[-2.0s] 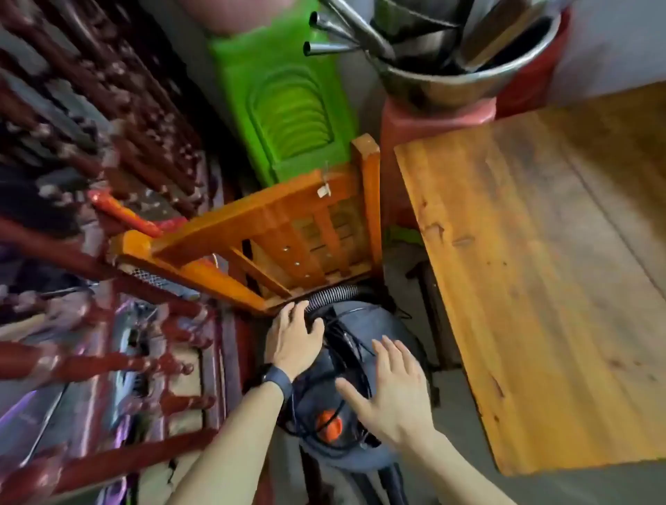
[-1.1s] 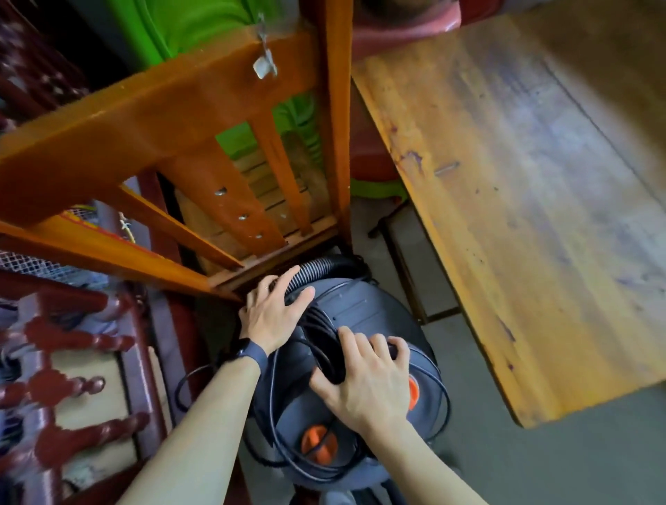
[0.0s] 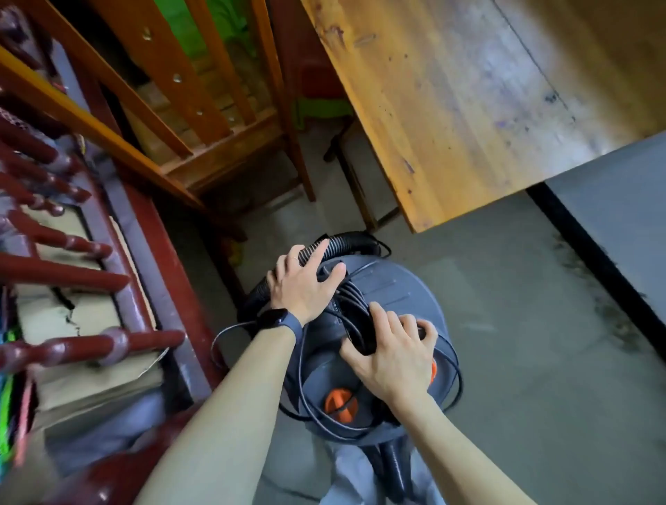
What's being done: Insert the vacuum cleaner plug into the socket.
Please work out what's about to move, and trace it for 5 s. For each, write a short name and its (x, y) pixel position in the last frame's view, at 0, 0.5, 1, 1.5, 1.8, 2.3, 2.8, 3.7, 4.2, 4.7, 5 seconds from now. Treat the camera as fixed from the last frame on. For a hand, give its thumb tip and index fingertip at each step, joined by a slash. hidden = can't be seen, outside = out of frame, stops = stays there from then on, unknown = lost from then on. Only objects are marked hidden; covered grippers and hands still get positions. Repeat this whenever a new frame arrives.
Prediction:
grey canister vacuum cleaner: (366, 349) (393, 388) (434, 416) (432, 442) (426, 438) (419, 426) stops
black power cord with plug: (349, 312) (380, 362) (434, 400) (454, 449) (467, 455) outside outside hidden outside outside outside
black vacuum hose with nozzle: (328, 248) (346, 276) (376, 285) (372, 299) (344, 286) stops
left hand: (339, 264)/(323, 240) (361, 315)/(343, 286) (419, 344)/(397, 312) (442, 397)/(439, 366) (431, 452)/(455, 396) (500, 490)/(520, 479) outside unknown
right hand: (348, 336)/(373, 313) (381, 387)/(403, 358) (434, 422)/(457, 392) (441, 466)/(465, 428) (471, 490)/(484, 451) outside outside unknown

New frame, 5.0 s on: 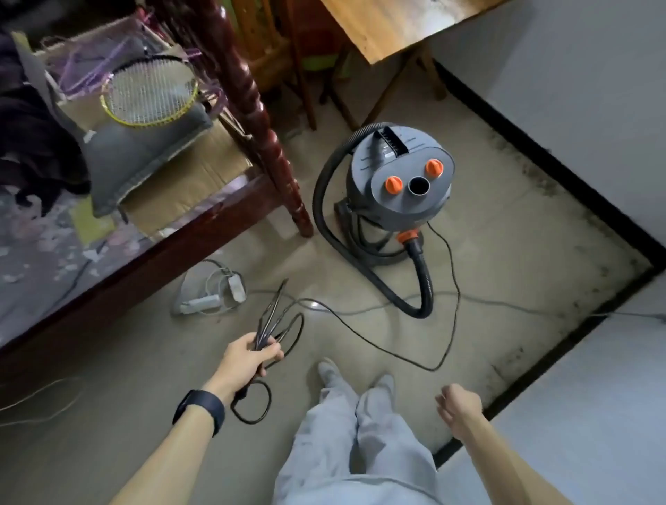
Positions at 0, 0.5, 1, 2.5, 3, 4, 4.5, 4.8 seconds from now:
black power cord with plug: (268, 349) (344, 371) (316, 387) (214, 336) (242, 336) (215, 327) (215, 330) (229, 307)
left hand: (276, 348)/(272, 348) (348, 382)/(345, 386) (294, 353)/(297, 360) (209, 342)/(212, 345) (205, 344)/(207, 343) (172, 326)/(176, 322) (213, 333)/(211, 332) (225, 316)/(224, 315)
right hand: (446, 399)/(442, 396) (365, 351)/(358, 363) (355, 393)/(356, 395) (216, 370)/(210, 376) (251, 336)/(245, 336) (224, 329)/(227, 329) (218, 335)/(224, 323) (227, 304)/(224, 309)

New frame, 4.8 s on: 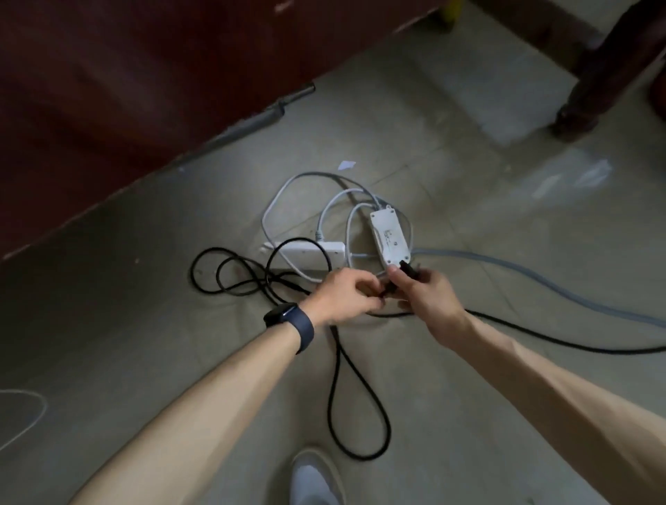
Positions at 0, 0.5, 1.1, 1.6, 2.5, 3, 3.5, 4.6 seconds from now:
black power cord with plug: (395, 276) (522, 298) (517, 251) (538, 250) (516, 275) (495, 271) (457, 214) (380, 259)
small white power strip with blue sockets: (390, 237) (383, 227) (472, 224) (492, 238) (487, 261) (486, 257) (449, 190) (376, 190)
long white power strip: (307, 255) (307, 255) (307, 255) (307, 255) (307, 255) (307, 255) (307, 255) (258, 248)
left hand: (379, 301)/(380, 298) (406, 255)/(379, 220) (472, 245)/(486, 199) (498, 258)/(510, 217) (525, 285)/(507, 248) (490, 275)/(494, 249) (449, 208)/(442, 185) (329, 234)/(316, 211)
right hand: (387, 269)/(380, 281) (522, 288)/(507, 309) (518, 254)/(519, 251) (537, 259)/(541, 246) (509, 278)/(532, 267) (511, 275)/(502, 292) (499, 302)/(515, 295) (436, 299)/(454, 270)

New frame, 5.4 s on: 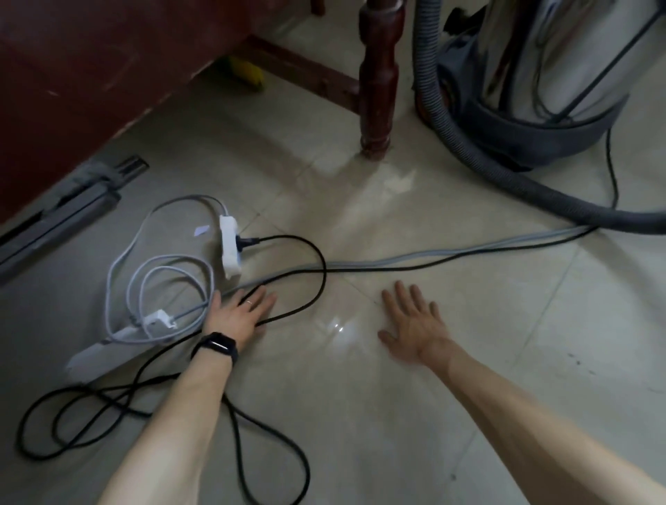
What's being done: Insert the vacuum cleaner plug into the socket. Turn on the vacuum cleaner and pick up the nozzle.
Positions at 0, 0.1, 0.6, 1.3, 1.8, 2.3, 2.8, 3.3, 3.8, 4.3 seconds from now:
black power cord with plug: (260, 286) (258, 283) (427, 252) stops
black vacuum hose with nozzle: (505, 179) (505, 179) (505, 179) (505, 179) (505, 179) (447, 36) (424, 70) outside outside outside
left hand: (265, 321)/(274, 289) (266, 320)/(273, 284) (389, 272)/(388, 235) unknown
right hand: (379, 329)/(387, 287) (377, 324)/(385, 285) (481, 278)/(459, 247) unknown

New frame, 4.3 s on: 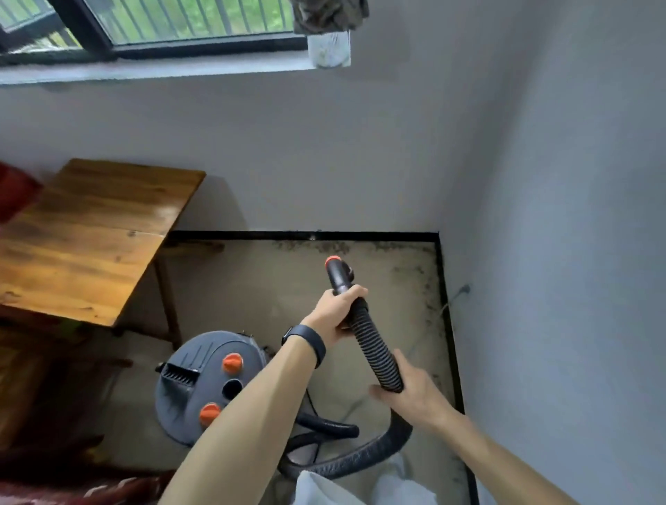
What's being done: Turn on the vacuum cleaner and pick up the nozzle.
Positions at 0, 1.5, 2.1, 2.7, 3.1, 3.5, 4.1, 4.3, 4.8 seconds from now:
black vacuum hose with nozzle: (359, 318) (355, 308) (337, 331) (344, 347) (337, 350) (351, 346) (345, 370) stops
left hand: (370, 293)/(361, 298) (337, 357)/(328, 346) (279, 377)/(265, 363) (239, 358)/(227, 368) (234, 360)/(225, 369) (234, 361)/(225, 369) (236, 377)/(228, 367) (235, 375)/(227, 367) (234, 363)/(228, 370)
right hand: (370, 391)/(381, 371) (329, 309)/(335, 310) (273, 311)/(282, 314) (290, 341)/(298, 339) (282, 323)/(290, 330) (291, 327)/(298, 321) (281, 346)/(291, 342) (284, 346)/(295, 342) (284, 350)/(298, 347)

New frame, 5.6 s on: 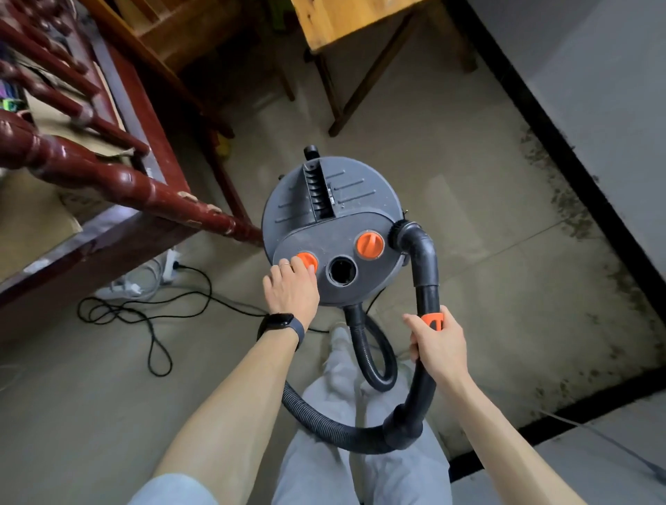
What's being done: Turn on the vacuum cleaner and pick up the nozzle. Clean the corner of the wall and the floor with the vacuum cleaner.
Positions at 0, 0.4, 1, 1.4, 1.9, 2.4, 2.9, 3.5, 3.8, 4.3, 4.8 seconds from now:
black vacuum hose with nozzle: (430, 333) (431, 336) outside outside hidden outside outside (525, 166) (498, 168) (506, 147) (490, 123)
left hand: (307, 277)/(295, 279) (296, 283)/(293, 276) (634, 362)/(578, 376) outside outside outside (642, 157)/(649, 147) (498, 190)/(503, 184) (475, 189)/(475, 187) (483, 168)/(485, 166) (472, 147)/(472, 145)
right hand: (405, 317)/(425, 327) (408, 319)/(427, 329) outside outside unknown

